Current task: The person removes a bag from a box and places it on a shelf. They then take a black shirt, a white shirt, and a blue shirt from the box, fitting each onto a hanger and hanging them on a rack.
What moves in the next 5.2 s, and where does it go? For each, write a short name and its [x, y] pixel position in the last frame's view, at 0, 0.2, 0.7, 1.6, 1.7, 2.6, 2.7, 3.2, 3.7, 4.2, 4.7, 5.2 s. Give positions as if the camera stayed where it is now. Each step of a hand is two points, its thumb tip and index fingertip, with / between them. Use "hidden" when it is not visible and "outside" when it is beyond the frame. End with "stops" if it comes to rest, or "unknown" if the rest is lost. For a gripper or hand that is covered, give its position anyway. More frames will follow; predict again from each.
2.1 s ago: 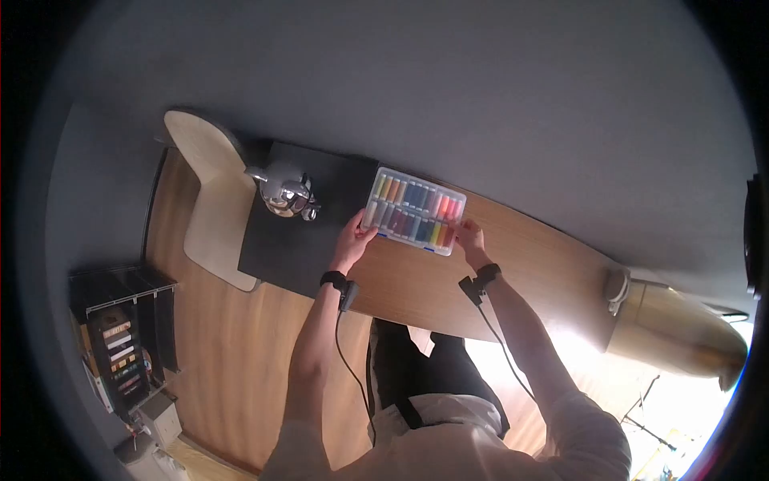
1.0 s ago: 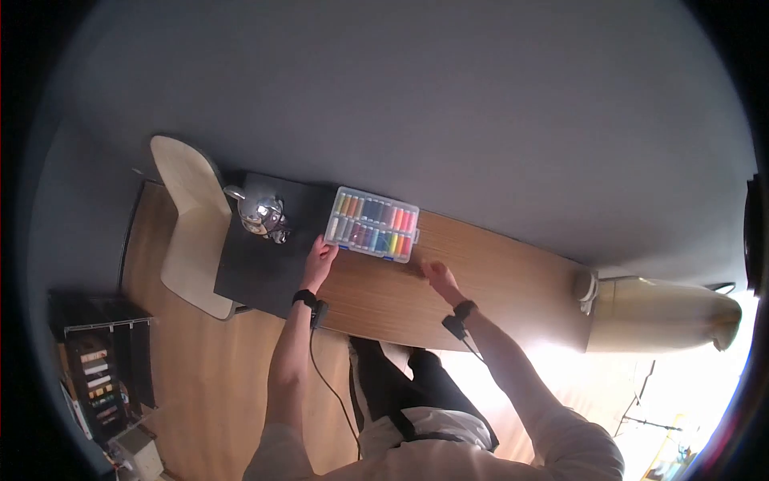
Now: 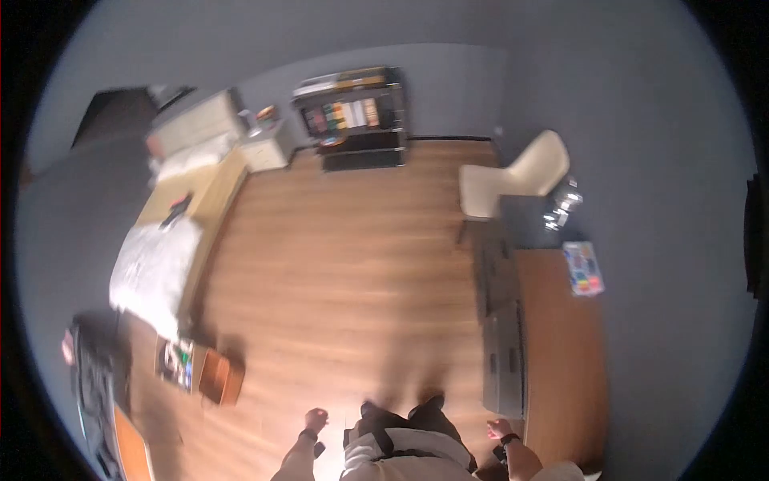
beige clutch bag with gold clasp: hidden hidden hidden [171, 356] [171, 356] [171, 356] [171, 356] [171, 356] [172, 354] [165, 356] [164, 356] [152, 350]
striped shirt: hidden hidden hidden [174, 355] [174, 355] [174, 355] [174, 355] [174, 355] [174, 355] [163, 350] [153, 342] [153, 342]
left hand: [325, 412]/[328, 415] [308, 432]/[310, 432] [252, 478]/[255, 478] [174, 445]/[177, 446] [164, 431]/[167, 432] [130, 391]/[132, 392] [134, 384]/[135, 386] [163, 361]/[162, 353] [164, 360]/[165, 354] [160, 354]/[160, 352] [158, 353]/[160, 349] [146, 354]/[153, 351]
right hand: [486, 423]/[488, 427] [457, 428]/[460, 433] [274, 417]/[279, 417] [159, 381]/[162, 381] [156, 382]/[160, 382] [167, 387]/[172, 389] [162, 375]/[166, 377] [172, 362]/[174, 360] [173, 360]/[177, 357] [166, 362]/[169, 359] [163, 363]/[168, 360] [153, 353]/[160, 355]

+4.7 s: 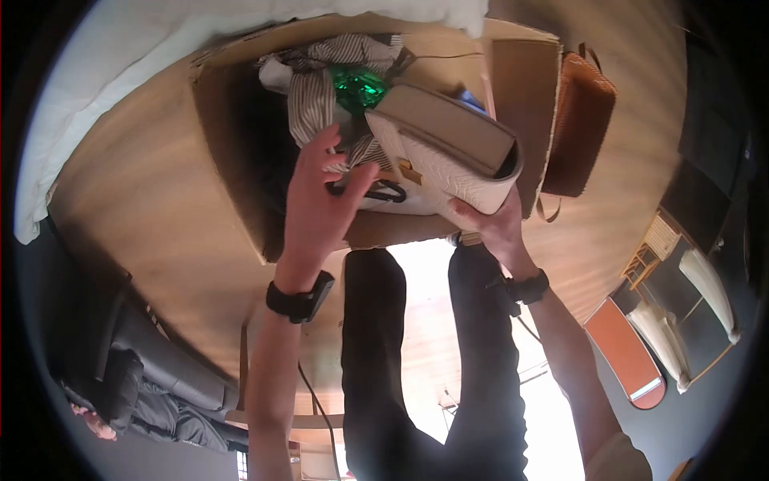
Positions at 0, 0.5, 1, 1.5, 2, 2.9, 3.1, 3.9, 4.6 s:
beige clutch bag with gold clasp: [445, 156] [496, 202] [508, 380] hidden hidden hidden hidden hidden hidden
left hand: [374, 170]/[339, 132] [398, 295]/[377, 201] [461, 396]/[427, 328] outside/[536, 455] unknown
right hand: [451, 199]/[474, 163] [546, 231]/[510, 179] [552, 422]/[575, 308] outside/[644, 458] unknown

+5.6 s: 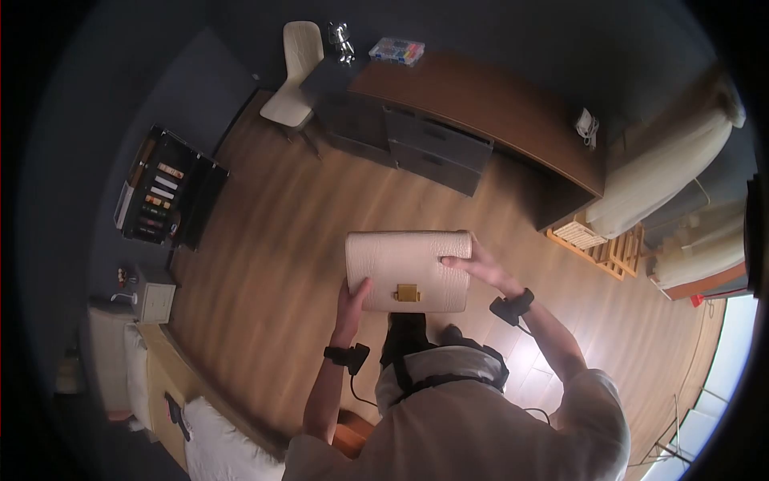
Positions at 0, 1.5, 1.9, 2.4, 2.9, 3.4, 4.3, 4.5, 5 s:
beige clutch bag with gold clasp: [407, 271] [200, 186] [179, 180] [161, 187] [162, 190] [173, 188] [176, 167] [178, 167] [187, 162]
left hand: [368, 279]/[362, 269] [182, 199]/[184, 207] [167, 195]/[171, 201] [151, 199]/[155, 202] [150, 198]/[152, 202] [163, 194]/[163, 201] [190, 193]/[191, 195] [202, 210]/[203, 213] [213, 230]/[216, 235]
right hand: [445, 262]/[457, 233] [195, 159]/[197, 156] [176, 161]/[179, 156] [161, 171]/[165, 166] [156, 166]/[160, 173] [165, 176]/[171, 178] [179, 165]/[182, 159] [178, 165]/[181, 160] [188, 156]/[188, 154]

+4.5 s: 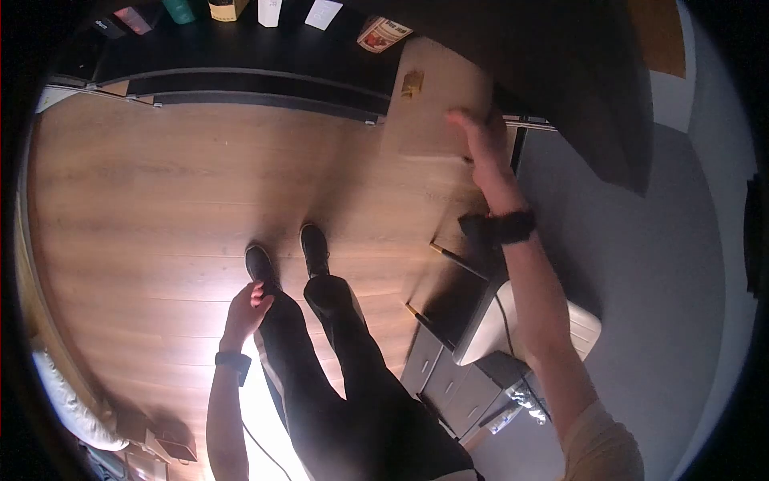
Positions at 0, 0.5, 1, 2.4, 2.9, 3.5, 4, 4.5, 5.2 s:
beige clutch bag with gold clasp: [437, 99] [438, 72] [429, 69] [374, 59] [374, 59] [374, 59] [379, 31] [384, 5] [428, 30]
left hand: [270, 299]/[260, 283] [245, 338]/[239, 333] [235, 340]/[231, 336] [199, 463]/[198, 458] [159, 438]/[155, 431] [169, 290]/[171, 279] [349, 67]/[341, 51] [384, 58]/[364, 35] [225, 238]/[221, 223]
right hand: [447, 112]/[468, 97] [465, 80]/[469, 69] [455, 74]/[465, 55] [380, 442]/[385, 435] outside [332, 259]/[362, 223] [365, 77]/[388, 52] [365, 83]/[391, 63] [402, 50]/[431, 49]

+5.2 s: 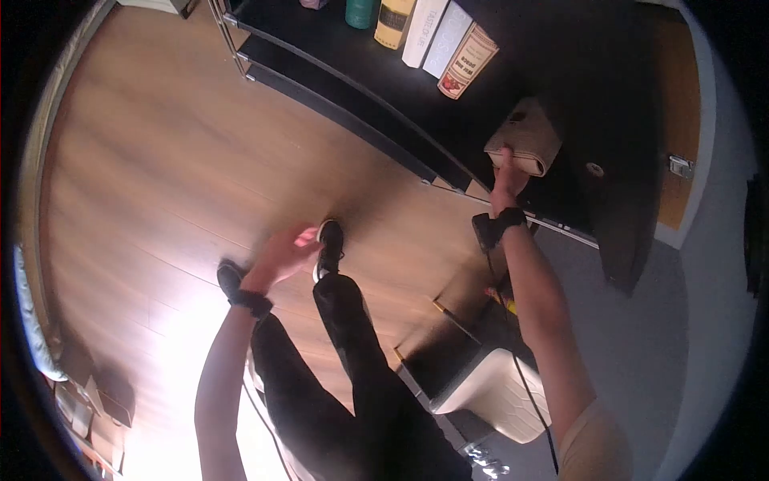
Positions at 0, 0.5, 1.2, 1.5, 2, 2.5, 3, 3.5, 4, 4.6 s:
beige clutch bag with gold clasp: [525, 138] [496, 131] [496, 131] [496, 131] [496, 131] [496, 131] [496, 131] [496, 131] [496, 131] hidden
left hand: [319, 245]/[315, 228] [223, 299]/[220, 293] [153, 425]/[149, 414] [177, 453]/[177, 449] outside outside outside outside unknown
right hand: [504, 147]/[520, 152] [431, 124]/[464, 125] [346, 418]/[355, 402] [280, 471]/[288, 456] [277, 465]/[283, 461] [167, 480]/[170, 479] outside unknown

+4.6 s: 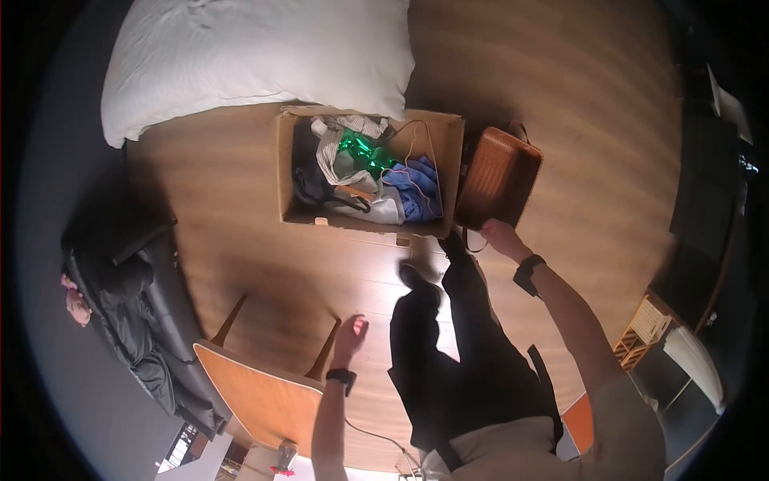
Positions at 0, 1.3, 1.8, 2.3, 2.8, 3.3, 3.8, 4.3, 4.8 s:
striped shirt: [330, 153] [350, 150] [367, 179] stops
black shirt: [310, 178] [332, 177] [384, 159] [388, 148] stops
wooden hanger with metal hook: [352, 192] hidden [350, 200] [387, 197] [426, 195] [429, 197] [393, 173] [345, 161] [301, 178]
black hanger and wooden hanger bunch: [348, 202] [348, 202] [348, 202] [348, 202] [333, 188] [312, 182] [310, 187] [312, 178] [318, 178]
left hand: [366, 323]/[362, 318] [339, 178]/[338, 173] [352, 167]/[364, 156] [317, 185]/[310, 176] [321, 200]/[319, 196] [302, 194]/[302, 196] [301, 205]/[300, 205] [313, 201]/[310, 199] [308, 187]/[306, 198]
right hand: [482, 230]/[485, 230] [363, 207]/[366, 198] [384, 204]/[390, 202] [405, 207]/[411, 207] [431, 218]/[436, 222] [432, 226]/[440, 236] [406, 214]/[413, 214] [350, 212]/[358, 203] [331, 213]/[335, 201]

